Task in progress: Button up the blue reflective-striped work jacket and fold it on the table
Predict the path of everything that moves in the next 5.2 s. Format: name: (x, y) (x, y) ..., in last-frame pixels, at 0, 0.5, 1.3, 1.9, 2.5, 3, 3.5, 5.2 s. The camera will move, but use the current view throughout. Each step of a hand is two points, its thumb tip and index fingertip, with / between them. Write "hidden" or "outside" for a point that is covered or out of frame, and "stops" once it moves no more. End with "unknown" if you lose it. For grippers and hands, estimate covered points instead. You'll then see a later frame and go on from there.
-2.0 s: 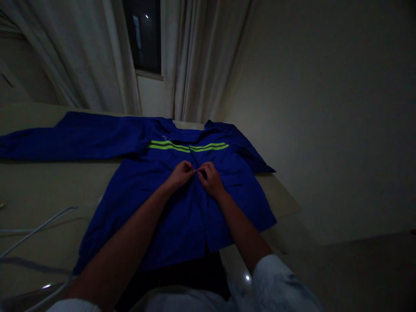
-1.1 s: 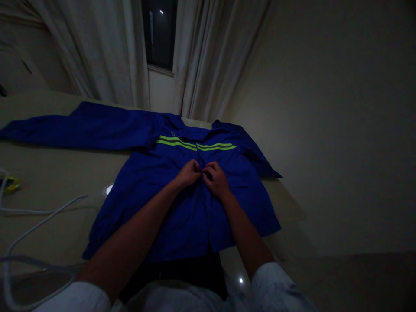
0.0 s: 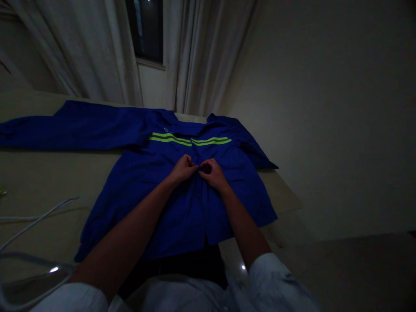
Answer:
blue reflective-striped button jacket: (191, 186) (193, 186) (189, 175) (189, 175) (187, 175) (189, 174) (194, 173) (194, 173)
left hand: (198, 167)/(191, 162) (194, 171)/(196, 169) (195, 201)/(200, 198) (200, 194)/(203, 196) (199, 193)/(202, 195) (203, 186)/(205, 188) (204, 187)/(203, 182) unknown
right hand: (199, 172)/(200, 168) (202, 168)/(203, 167) (208, 194)/(207, 193) (208, 195)/(207, 197) (208, 193)/(207, 195) (208, 185)/(207, 187) (207, 190)/(205, 187) (205, 192)/(207, 187)

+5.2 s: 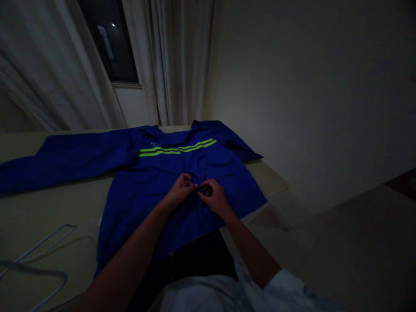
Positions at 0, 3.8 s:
right hand: (199, 193)/(200, 188) (212, 141)/(216, 138)

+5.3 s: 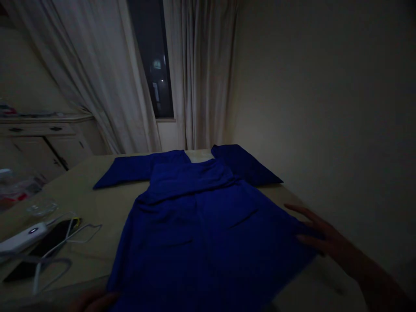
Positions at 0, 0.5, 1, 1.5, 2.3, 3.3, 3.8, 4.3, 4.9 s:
blue reflective-striped button jacket: (198, 225) (189, 173) (188, 183) (192, 228) (236, 159) (239, 163) stops
blue reflective-striped zipper jacket: (136, 167) (136, 167) (136, 167) (136, 167) (136, 167) (164, 183) (183, 192) (190, 180) (193, 205)
right hand: (294, 228)/(283, 204) (242, 144)/(243, 145) (238, 184)/(242, 181) (263, 215)/(261, 213) (221, 145)/(228, 140) (225, 176)/(224, 179) (217, 168)/(219, 160) (253, 168)/(240, 169) (230, 201)/(229, 197)

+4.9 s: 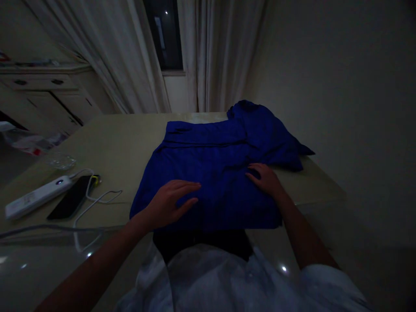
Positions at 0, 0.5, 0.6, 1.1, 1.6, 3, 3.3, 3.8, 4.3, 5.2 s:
blue reflective-striped zipper jacket: (205, 175) (205, 175) (205, 175) (205, 175) (205, 175) (210, 173) (212, 168) (208, 174) (202, 176) (209, 171)
left hand: (194, 201)/(201, 190) (201, 201)/(205, 201) (202, 201)/(206, 201) (199, 208)/(207, 195) (199, 208)/(208, 198) (181, 126)/(179, 126) (275, 97)/(273, 80) (216, 144)/(215, 143) (140, 121)/(140, 118) (198, 102)/(197, 100)

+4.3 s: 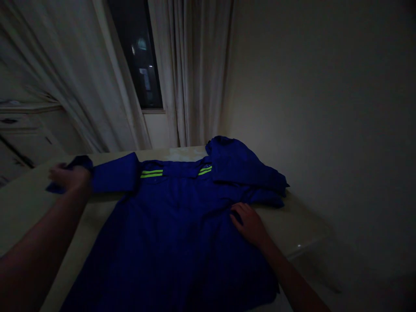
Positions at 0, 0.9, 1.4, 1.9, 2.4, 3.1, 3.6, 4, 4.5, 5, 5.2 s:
blue reflective-striped zipper jacket: (179, 225) (186, 219) (183, 222) (179, 234) (179, 234) (179, 234) (179, 234) (179, 234) (179, 231) (181, 230) (178, 233)
left hand: (101, 166)/(102, 161) (173, 140)/(172, 138) (182, 184)/(183, 182) (176, 228)/(174, 213) outside/(184, 303) outside/(186, 308) outside outside/(189, 304) outside/(197, 301) (177, 215)/(182, 206) (175, 192)/(174, 184)
right hand: (231, 214)/(229, 211) (231, 215)/(229, 211) (231, 214)/(229, 211) (230, 214)/(228, 211) (208, 255)/(204, 236) outside/(192, 311) (209, 294)/(198, 283) (190, 286)/(195, 252) (190, 196)/(182, 187) (181, 176)/(179, 173) (178, 175)/(180, 173)

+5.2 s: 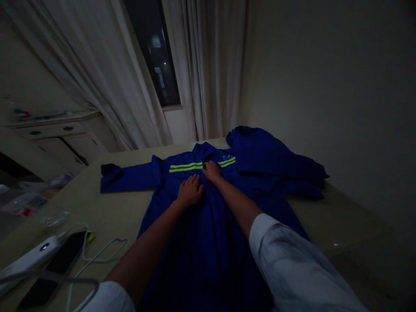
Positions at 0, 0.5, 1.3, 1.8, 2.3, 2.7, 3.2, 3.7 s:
blue reflective-striped zipper jacket: (208, 221) (209, 218) (210, 218) (210, 218) (209, 219) (208, 220) (211, 226) (214, 228)
left hand: (202, 184)/(200, 176) (200, 178)/(201, 169) (201, 178)/(202, 171) (201, 177)/(202, 170) (201, 176)/(202, 170) (201, 177)/(202, 170) (209, 208)/(211, 208) outside
right hand: (203, 168)/(204, 166) (202, 166)/(206, 166) (205, 163)/(205, 164) (205, 163)/(204, 164) (206, 176)/(205, 176) (225, 305)/(226, 295) outside/(232, 310) outside/(225, 302)

